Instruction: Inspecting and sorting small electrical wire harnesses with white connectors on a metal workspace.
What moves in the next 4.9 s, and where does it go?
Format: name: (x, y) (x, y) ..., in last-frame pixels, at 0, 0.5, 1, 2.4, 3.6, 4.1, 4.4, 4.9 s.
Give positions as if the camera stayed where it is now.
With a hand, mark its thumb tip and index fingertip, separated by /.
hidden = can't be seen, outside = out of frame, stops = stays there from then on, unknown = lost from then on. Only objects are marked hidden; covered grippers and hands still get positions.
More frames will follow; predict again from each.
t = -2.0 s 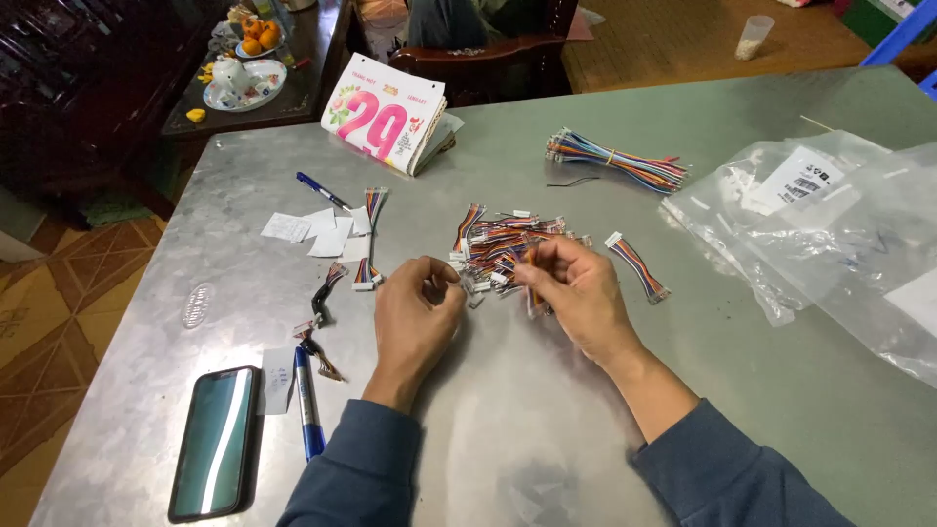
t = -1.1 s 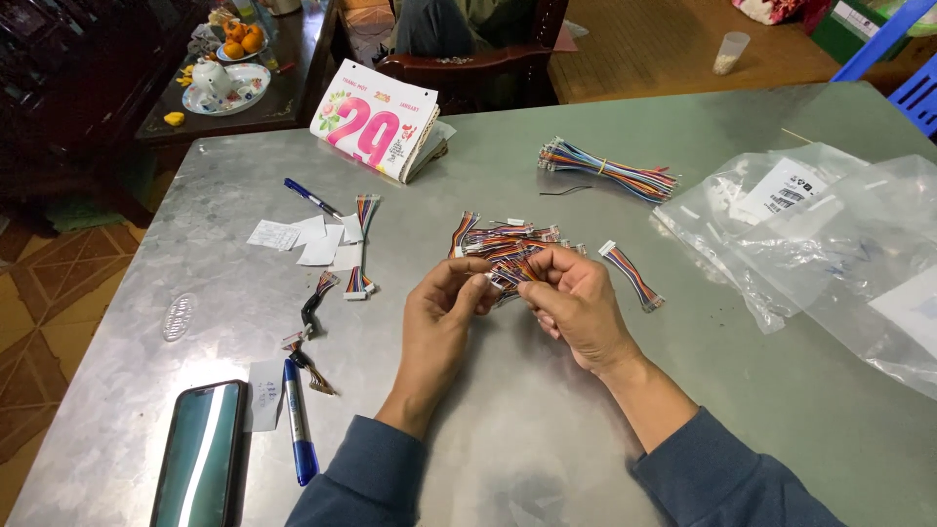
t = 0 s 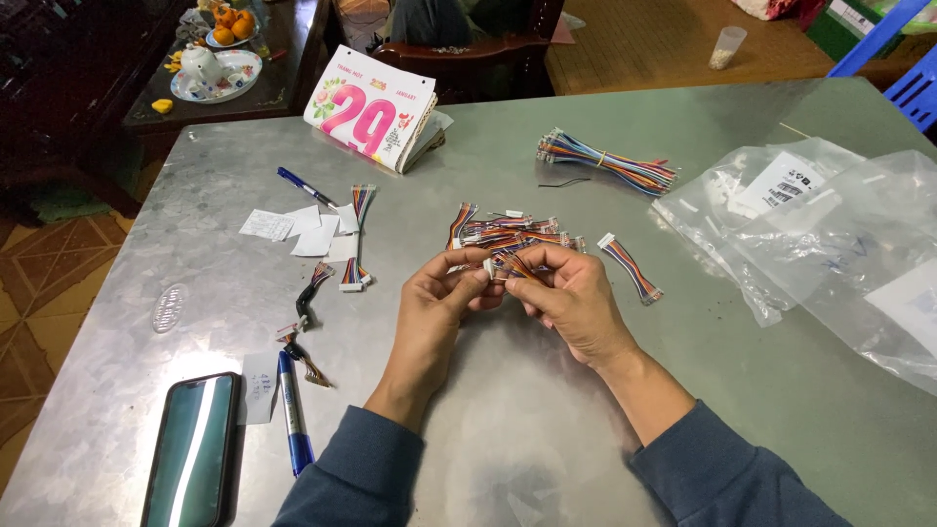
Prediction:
left hand: (486, 273)/(487, 252) (481, 273)/(488, 255) (493, 270)/(497, 262) stops
right hand: (504, 282)/(508, 272) (492, 292)/(500, 285) (499, 280)/(505, 274) (504, 284)/(516, 276) (507, 285)/(523, 277) (505, 284)/(515, 283) (506, 278)/(515, 272) (510, 281)/(527, 276)

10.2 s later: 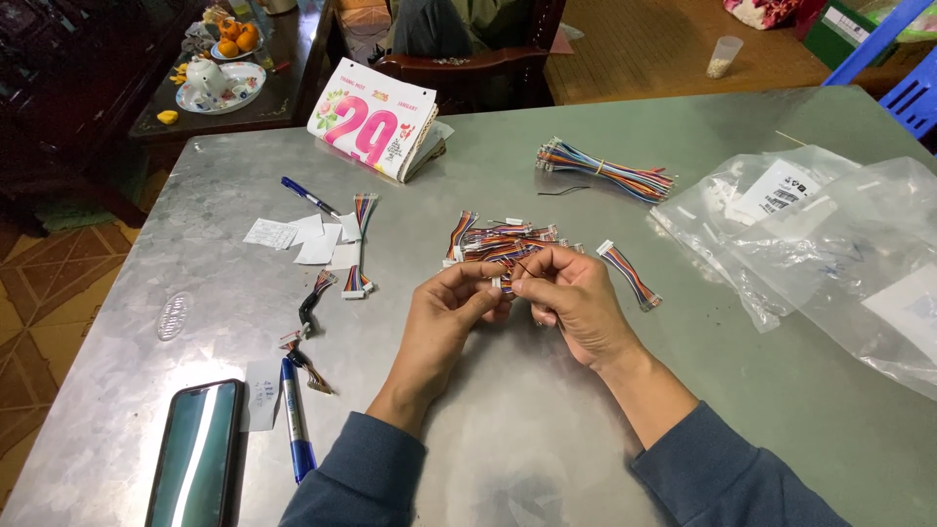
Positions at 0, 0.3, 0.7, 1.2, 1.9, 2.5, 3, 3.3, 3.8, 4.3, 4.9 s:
multicolored wire harness: (517, 272) (517, 273) (516, 274) (514, 287) (519, 294) (576, 287) (623, 281) stops
multicolored wire harness: hidden hidden hidden hidden hidden (521, 282) (521, 282) (519, 272) (520, 254) (517, 269) (511, 269)
left hand: (499, 290)/(501, 269) (498, 294)/(501, 267) (497, 292)/(502, 268) (496, 293)/(503, 265) (494, 292)/(507, 270) (505, 315)/(505, 271) (472, 301)/(478, 272) (477, 302)/(477, 279) (498, 293)/(500, 294) (488, 300)/(490, 310) (495, 291)/(499, 302)
right hand: (511, 283)/(524, 279) (511, 287)/(526, 281) (509, 286)/(522, 281) (513, 289)/(527, 288) (513, 295)/(517, 289) (557, 270)/(562, 266) (527, 290)/(530, 271) (531, 270)/(531, 269) (498, 273)/(514, 277) (493, 278)/(507, 277) (496, 263)/(504, 261)

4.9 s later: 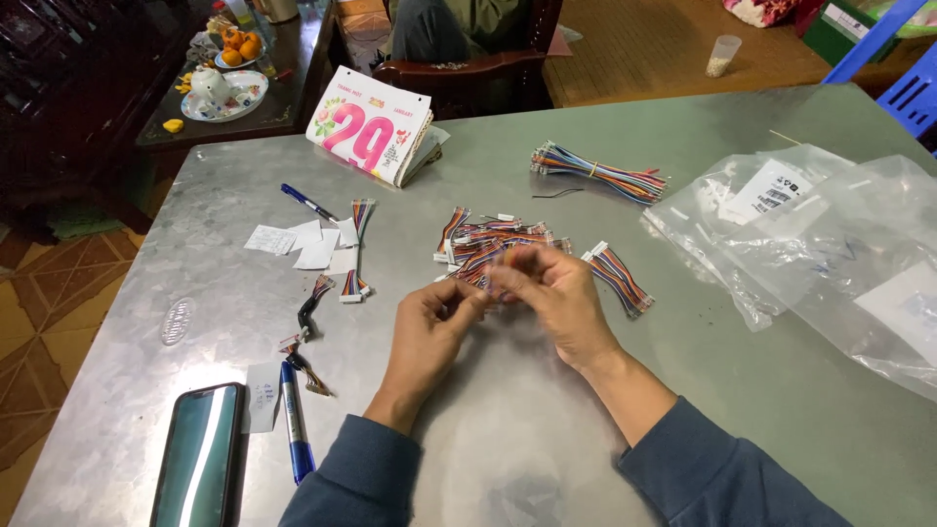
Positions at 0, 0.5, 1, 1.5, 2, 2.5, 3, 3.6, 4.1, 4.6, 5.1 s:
multicolored wire harness: (498, 272) (537, 253) (522, 260) (523, 261) (505, 268) (502, 266) (500, 272) (497, 273) (505, 268) (503, 270) (498, 274)
left hand: (487, 294)/(492, 305) (458, 305)/(441, 302) (455, 310)/(446, 307) (449, 298)/(447, 294) (480, 287)/(470, 270) (466, 276)/(470, 260) (471, 280)/(479, 266) (479, 279)/(484, 270) (481, 292)/(483, 264) (482, 293)/(486, 265) (483, 283)/(487, 272)
right hand: (486, 266)/(495, 264) (518, 259)/(522, 260) (512, 278)/(507, 270) (502, 281)/(503, 272) (486, 281)/(490, 276) (488, 284)/(491, 276) (485, 292)/(491, 283) (484, 287)/(489, 285) (492, 289)/(502, 281) (493, 291)/(502, 284) (488, 292)/(492, 285)

